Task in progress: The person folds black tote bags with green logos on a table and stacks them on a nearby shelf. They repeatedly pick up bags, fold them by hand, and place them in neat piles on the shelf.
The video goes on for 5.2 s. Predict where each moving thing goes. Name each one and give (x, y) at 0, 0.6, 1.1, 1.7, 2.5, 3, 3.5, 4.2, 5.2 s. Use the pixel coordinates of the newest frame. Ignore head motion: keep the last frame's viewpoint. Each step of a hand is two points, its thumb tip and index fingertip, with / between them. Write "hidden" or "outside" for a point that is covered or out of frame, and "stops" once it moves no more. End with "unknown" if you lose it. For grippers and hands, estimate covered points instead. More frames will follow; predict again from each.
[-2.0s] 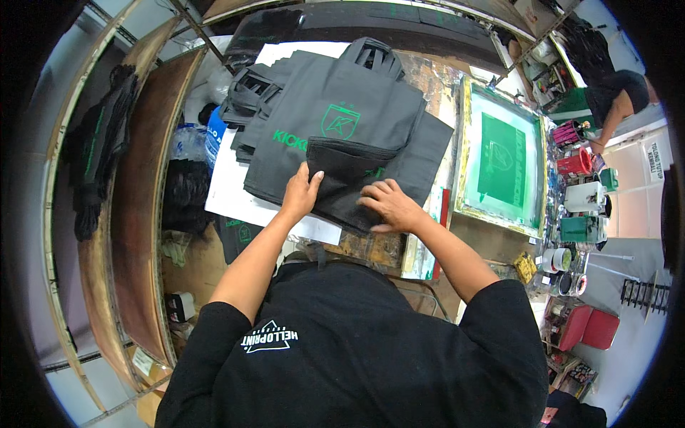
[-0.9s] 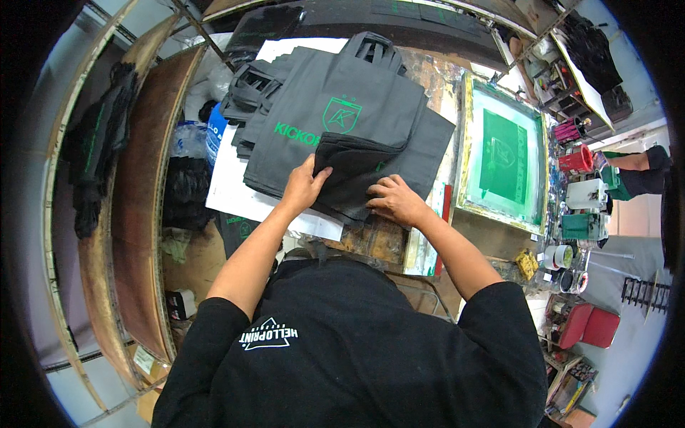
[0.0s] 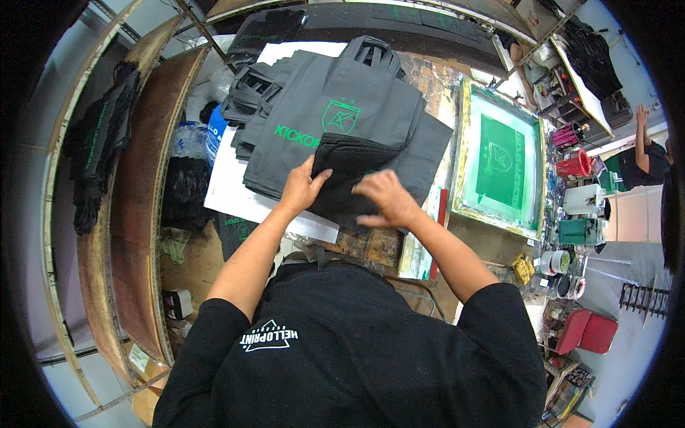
stack of black tote bags with green logos: (336, 124) (340, 127) (337, 124) (338, 124) (338, 121) (336, 125) (328, 125) (359, 125) (380, 121)
left hand: (329, 171)/(321, 162) (334, 173)/(326, 165) (330, 169)/(322, 164) (331, 171)/(324, 164) (331, 167)/(320, 163) (332, 175)/(324, 167) (344, 182)/(347, 176) (318, 248)/(305, 228) (259, 289)/(262, 291)
right hand: (364, 213)/(357, 188) (364, 183)/(364, 179) (376, 208)/(363, 188) (380, 215)/(371, 206) (380, 190)/(400, 182) (370, 174)/(369, 191) (393, 163)/(378, 164) (409, 145)/(424, 146) (416, 163)/(422, 150)

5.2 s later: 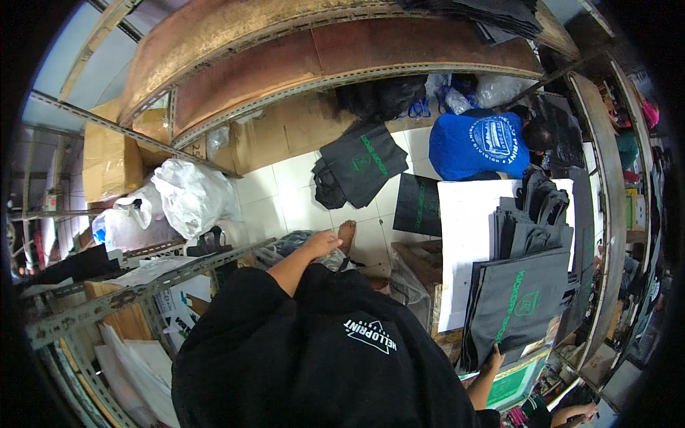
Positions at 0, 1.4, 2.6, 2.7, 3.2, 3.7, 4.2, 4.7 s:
stack of black tote bags with green logos: (519, 302) (518, 310) (509, 300) (515, 303) (517, 308) (510, 304) (499, 291) (503, 286)
single black tote bag with green logo: (418, 204) (418, 204) (418, 204) (418, 204) (315, 198) (312, 182) (373, 121) (598, 228)
left hand: (341, 243)/(335, 242) (327, 220)/(322, 219) (337, 218)/(331, 216) (338, 220)/(333, 218) (311, 204)/(310, 206) (307, 183)/(301, 171) (439, 171)/(468, 125) unknown
right hand: (495, 343)/(502, 338) (486, 348)/(483, 348) (481, 334)/(475, 336) (484, 339)/(479, 339) (487, 344)/(481, 344) (479, 336)/(475, 336) (470, 326)/(472, 343) (470, 322)/(471, 338)

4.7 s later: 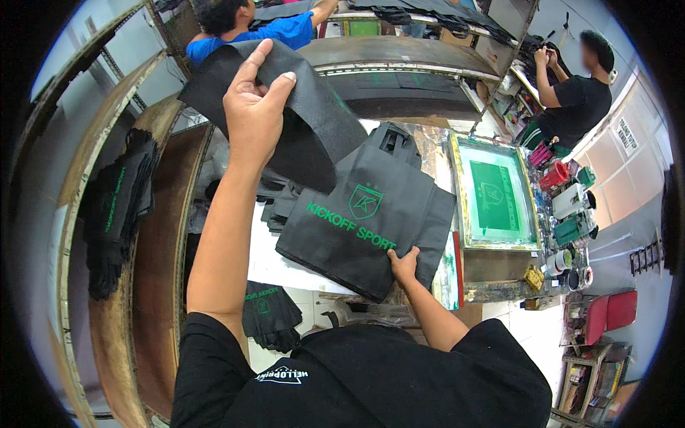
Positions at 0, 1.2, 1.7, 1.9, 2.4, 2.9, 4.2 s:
single black tote bag with green logo: (291, 112) (379, 204) (380, 210) (379, 210) hidden hidden hidden
left hand: (291, 80)/(271, 51) (343, 281)/(335, 260) (330, 278)/(311, 262) (301, 263)/(272, 255) (299, 250)/(276, 240) (303, 237)/(285, 229) (323, 201)/(310, 209)
right hand: (390, 251)/(414, 247) (404, 241)/(405, 247) (394, 250)/(410, 246) (393, 250)/(409, 248) (393, 246)/(411, 246) (396, 244)/(404, 243) (409, 213)/(415, 226)

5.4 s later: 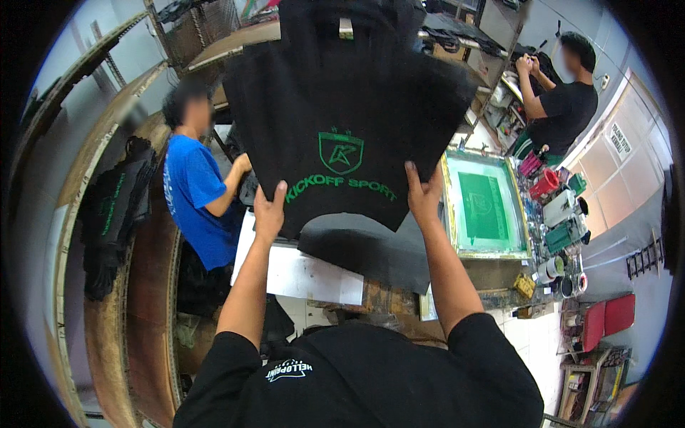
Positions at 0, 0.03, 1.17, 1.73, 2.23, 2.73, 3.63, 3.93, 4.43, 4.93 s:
stack of black tote bags with green logos: (342, 134) (344, 135) (347, 203) (352, 229) (349, 231) (348, 220) (270, 232) (208, 215) (157, 177) (135, 171)
left hand: (286, 184)/(281, 176) (287, 187)/(281, 179) (303, 205)/(302, 200) (313, 229)/(301, 229) (312, 228)/(295, 225) (301, 212)/(298, 209) (212, 241)/(220, 221) (160, 227)/(167, 214) (120, 195)/(125, 187) (111, 190)/(109, 185)
right hand: (411, 166)/(421, 154) (411, 170)/(421, 158) (400, 190)/(406, 178) (398, 220)/(394, 223) (397, 231)/(394, 221) (414, 223)/(415, 205) (347, 240)/(362, 212) (276, 207)/(285, 182) (198, 158)/(206, 144) (155, 151)/(158, 142)

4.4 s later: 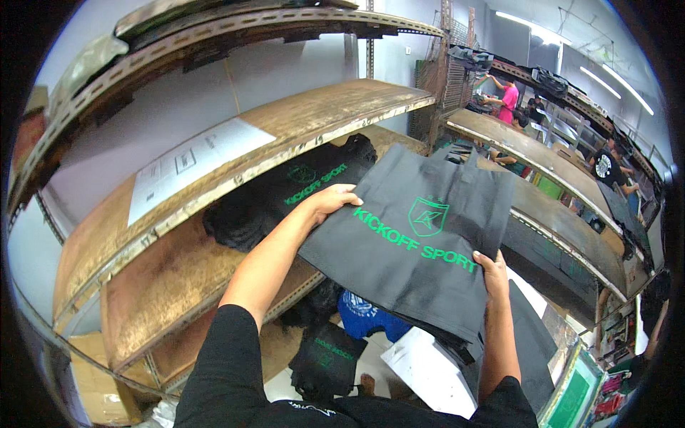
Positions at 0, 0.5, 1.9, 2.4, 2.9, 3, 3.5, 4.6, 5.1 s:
stack of black tote bags with green logos: (420, 230) (366, 187) (316, 185) (308, 186) (302, 186) (304, 181) stops
left hand: (361, 203)/(366, 199) (325, 171)/(321, 162) (284, 229)/(273, 226) (296, 226)/(277, 229) (297, 231)/(283, 236) (298, 228)/(283, 228) (297, 228)/(272, 229) (305, 386)/(307, 397) (316, 395)/(310, 400)
right hand: (476, 256)/(481, 243) (413, 192)/(417, 183) (346, 188)/(356, 185) (336, 181)/(346, 178) (322, 185)/(333, 188) (329, 186)/(341, 189) (326, 180)/(343, 188) unknown

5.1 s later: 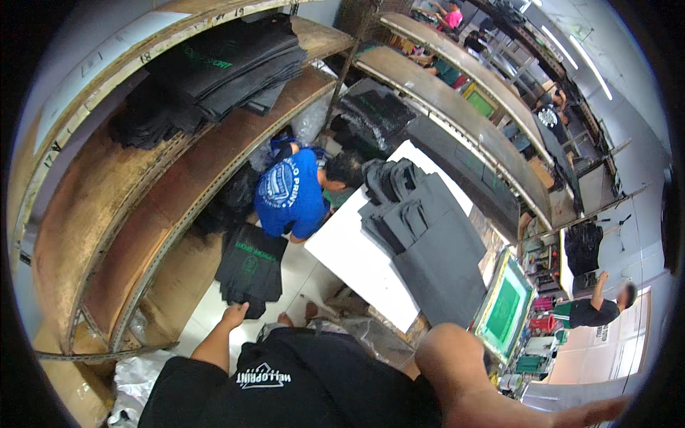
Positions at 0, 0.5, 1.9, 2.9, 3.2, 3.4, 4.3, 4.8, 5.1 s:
stack of plain black tote bags: (430, 246) (430, 246) (395, 246) (387, 222) (387, 225) (390, 232) (408, 239) stops
left hand: (249, 304)/(245, 312) (272, 314)/(265, 317) (422, 233)/(415, 229) (373, 215)/(370, 218) (377, 213)/(356, 219) (385, 215)/(349, 207) (382, 227)/(361, 209) (380, 229)/(360, 219) (385, 228)/(362, 219)

